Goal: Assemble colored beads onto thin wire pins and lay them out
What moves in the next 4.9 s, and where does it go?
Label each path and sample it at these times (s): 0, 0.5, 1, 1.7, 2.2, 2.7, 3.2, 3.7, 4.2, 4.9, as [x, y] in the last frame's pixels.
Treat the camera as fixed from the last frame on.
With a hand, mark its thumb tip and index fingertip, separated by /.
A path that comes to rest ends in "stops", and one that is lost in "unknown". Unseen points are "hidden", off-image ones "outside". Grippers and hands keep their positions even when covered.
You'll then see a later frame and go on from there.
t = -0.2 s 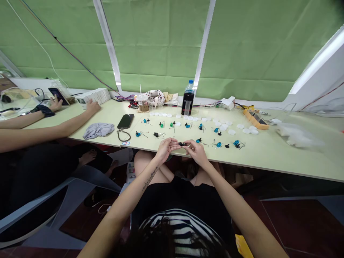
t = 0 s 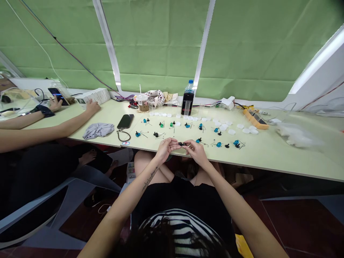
black bead piece with wire pin: [181, 144] [181, 144] [183, 145] [183, 145] [182, 144] [178, 143] [175, 140] [178, 141] [177, 139] [170, 117]
left hand: [172, 138]/[176, 142] [172, 137]/[176, 142] [182, 146]/[181, 144] [182, 147]/[182, 144] [182, 147]/[182, 144] [179, 144]/[179, 142] [178, 143]/[178, 141] [179, 145]/[181, 141] [179, 142]/[180, 139] [171, 119]/[172, 116]
right hand: [185, 147]/[184, 144] [185, 147]/[184, 145] [184, 148]/[184, 144] [185, 147]/[183, 146] [185, 146]/[182, 146] [193, 140]/[188, 140] [187, 146]/[187, 145] [188, 133]/[187, 133] [187, 103]/[187, 102] [183, 121]/[183, 125]

